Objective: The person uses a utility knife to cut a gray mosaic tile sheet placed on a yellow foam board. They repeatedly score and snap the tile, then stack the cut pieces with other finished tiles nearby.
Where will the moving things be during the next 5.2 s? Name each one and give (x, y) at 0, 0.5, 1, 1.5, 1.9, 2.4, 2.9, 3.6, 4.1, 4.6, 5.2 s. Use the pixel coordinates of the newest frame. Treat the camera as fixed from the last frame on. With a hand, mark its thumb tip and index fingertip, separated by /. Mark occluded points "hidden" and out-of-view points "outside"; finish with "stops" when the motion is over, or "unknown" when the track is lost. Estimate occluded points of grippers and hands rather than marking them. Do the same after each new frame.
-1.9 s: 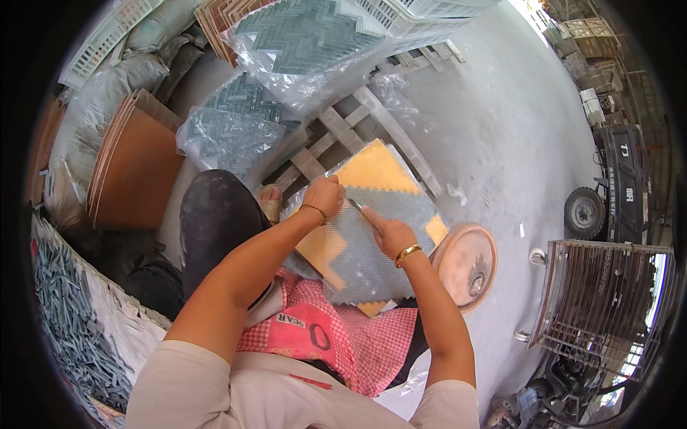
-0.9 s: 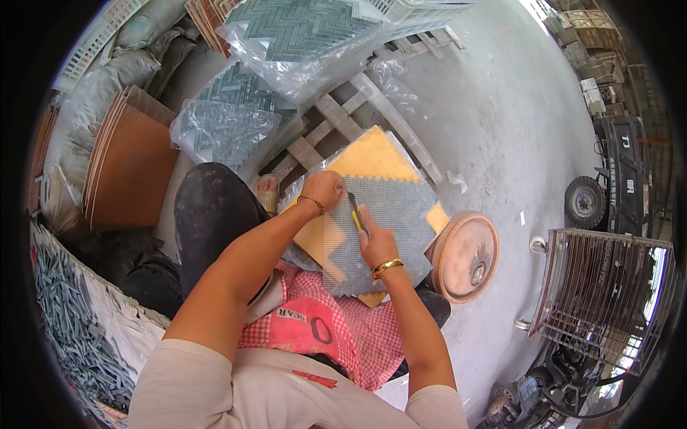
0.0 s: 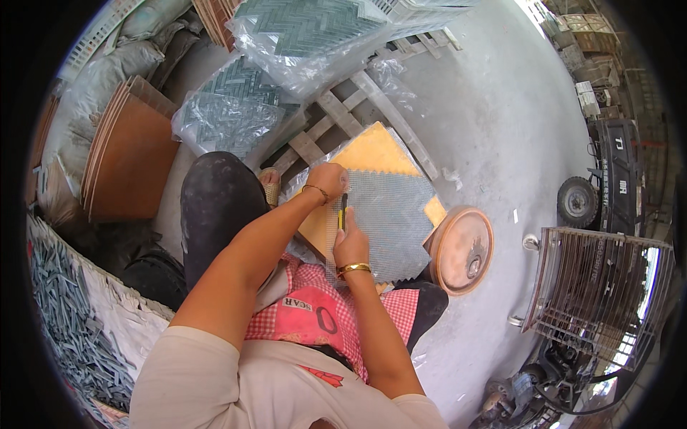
yellow and black utility knife: (342, 218) (335, 222) (330, 235) (363, 229) (340, 213) (339, 212) (349, 221) (359, 232) (360, 233) (362, 234) (365, 243)
left hand: (343, 183)/(343, 183) (345, 181)/(346, 181) (347, 180)/(347, 180) (334, 212)/(328, 205) (326, 211)/(323, 211) (326, 211)/(324, 211) (326, 211)/(323, 211) (326, 211)/(324, 210) (341, 220)/(336, 218) (343, 227)/(339, 224) (342, 229)/(339, 226)
right hand: (341, 231)/(354, 206) (334, 237)/(346, 212) (328, 249)/(342, 224) (365, 246)/(373, 221) (358, 231)/(346, 210) (360, 232)/(345, 210) (371, 241)/(354, 219) (378, 249)/(365, 229) (378, 248)/(365, 230) (382, 252)/(365, 231) (377, 259)/(369, 236)

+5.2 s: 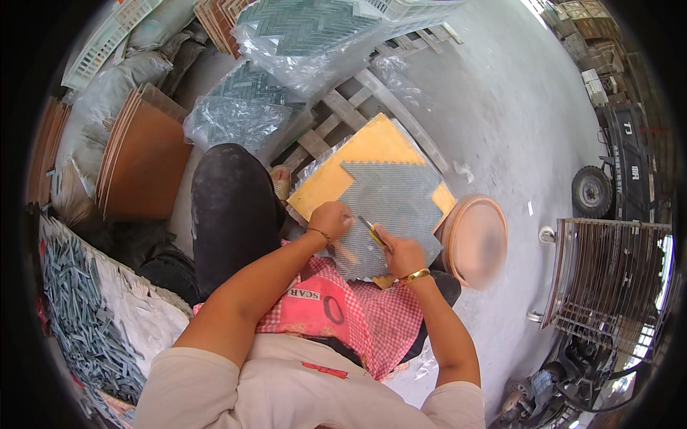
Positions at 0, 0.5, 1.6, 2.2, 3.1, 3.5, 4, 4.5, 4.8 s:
yellow and black utility knife: (375, 233) (370, 233) (351, 251) (342, 263) (387, 211) (397, 205) (361, 185) (364, 187) (366, 203)
gray-green herringbone mosaic sheet: (386, 218) (387, 218) (389, 217) (387, 217) (385, 217) (403, 192) stops
left hand: (352, 220)/(349, 218) (352, 219)/(350, 218) (349, 213)/(348, 213) (347, 213)/(347, 210) (332, 251)/(324, 248) (343, 180)/(343, 180) (347, 173)/(347, 173) stops
right hand: (387, 249)/(378, 226) (383, 248)/(375, 226) (350, 266)/(361, 243) (342, 276)/(352, 252) (388, 224)/(398, 203) (391, 217)/(407, 203) (369, 200)/(368, 178) (374, 207)/(369, 185) (372, 218)/(371, 193)

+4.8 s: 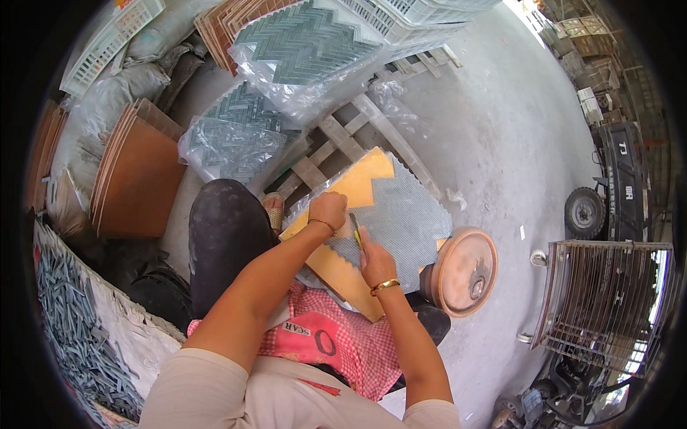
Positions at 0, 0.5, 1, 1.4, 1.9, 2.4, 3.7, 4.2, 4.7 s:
yellow and black utility knife: (357, 236) (359, 249) (366, 256) (359, 248) (358, 248) (349, 255) (322, 255) (315, 257) (300, 271)
left hand: (340, 206)/(341, 206) (336, 205)/(339, 204) (345, 221)/(350, 219) (343, 224)/(342, 226) (343, 223)/(343, 225) (340, 224)/(341, 225) (336, 216)/(336, 214) (336, 216)/(336, 214) (329, 187)/(329, 189)
right hand: (363, 251)/(363, 226) (364, 265)/(364, 239) (370, 270)/(374, 245) (362, 262)/(364, 238) (359, 260)/(363, 238) (348, 268)/(357, 247) (320, 264)/(334, 242) (312, 271)/(325, 249) (300, 286)/(305, 265)

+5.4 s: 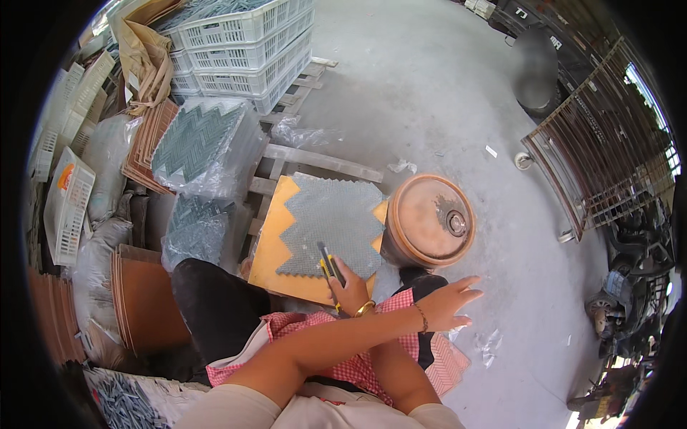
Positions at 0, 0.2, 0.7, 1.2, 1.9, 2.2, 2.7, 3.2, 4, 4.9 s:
yellow and black utility knife: (330, 269) (415, 224) (426, 224) stops
gray-green herringbone mosaic sheet: (333, 226) (333, 226) (332, 225) (328, 225) (255, 229) (222, 164) (145, 200) (193, 251) (179, 249) (247, 258)
left hand: (466, 320)/(481, 290) (378, 273)/(375, 252) (359, 287)/(349, 250) (390, 212)/(357, 203) (274, 180)/(269, 175) (185, 171)/(182, 149) (62, 254)/(92, 216) (167, 263)/(162, 254) (149, 270)/(147, 261) (208, 248)/(202, 239)
right hand: (332, 278)/(337, 257) (412, 226)/(426, 217) (370, 259)/(379, 257) (369, 251)/(367, 242) (282, 265)/(280, 258) (270, 226)/(247, 232) (197, 194)/(200, 184) (216, 253)/(214, 250) (196, 245)/(205, 250) (307, 228)/(313, 209)

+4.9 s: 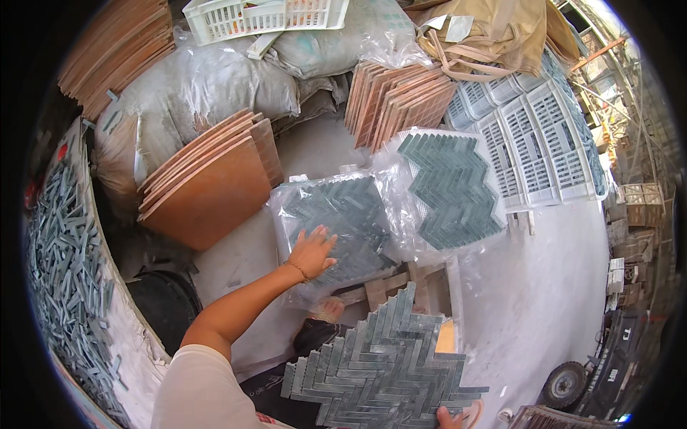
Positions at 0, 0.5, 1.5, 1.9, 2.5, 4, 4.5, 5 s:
gray-green herringbone mosaic sheet: (384, 373) (386, 381) (384, 381) (374, 371) (370, 236) (385, 220) (431, 237) outside
left hand: (337, 265)/(340, 245) (368, 253)/(374, 227) (386, 262)/(386, 254) (340, 357)/(358, 326) (288, 184)/(309, 170) (317, 197)/(326, 180) (361, 229)/(372, 220) (369, 264)/(378, 251)
right hand: (441, 412)/(451, 396) (442, 416)/(453, 401) (437, 419)/(451, 404) outside/(429, 416) (352, 276)/(351, 268) (344, 277)/(363, 276) (370, 335)/(378, 322) (370, 409)/(379, 400)

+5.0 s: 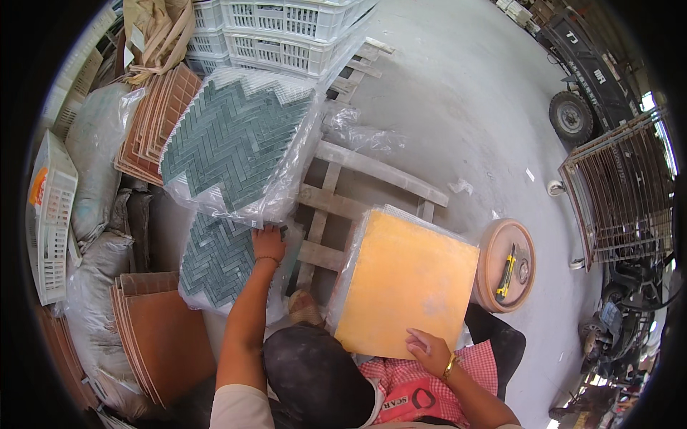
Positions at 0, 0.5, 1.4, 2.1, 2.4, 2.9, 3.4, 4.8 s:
yellow square board: (408, 286) (396, 285) (330, 286) (291, 295) (306, 296) (411, 271) (420, 283) (405, 282)
gray-green herringbone mosaic sheet: hidden hidden (412, 286) (408, 282) (458, 273) (582, 278) (586, 283) (402, 279)
left hand: (284, 244)/(276, 228) (325, 270)/(322, 246) (309, 321)/(320, 289) (244, 334)/(252, 290) (266, 343)/(271, 300) (387, 308)/(400, 270) (474, 303)/(475, 281) (330, 283)/(322, 280)
right hand: (410, 346)/(410, 329) (437, 325)/(443, 318) (432, 296)/(454, 286) (436, 279)/(438, 280) (483, 252)/(478, 248) (612, 251)/(602, 237) (618, 265)/(612, 252) (443, 307)/(444, 305)

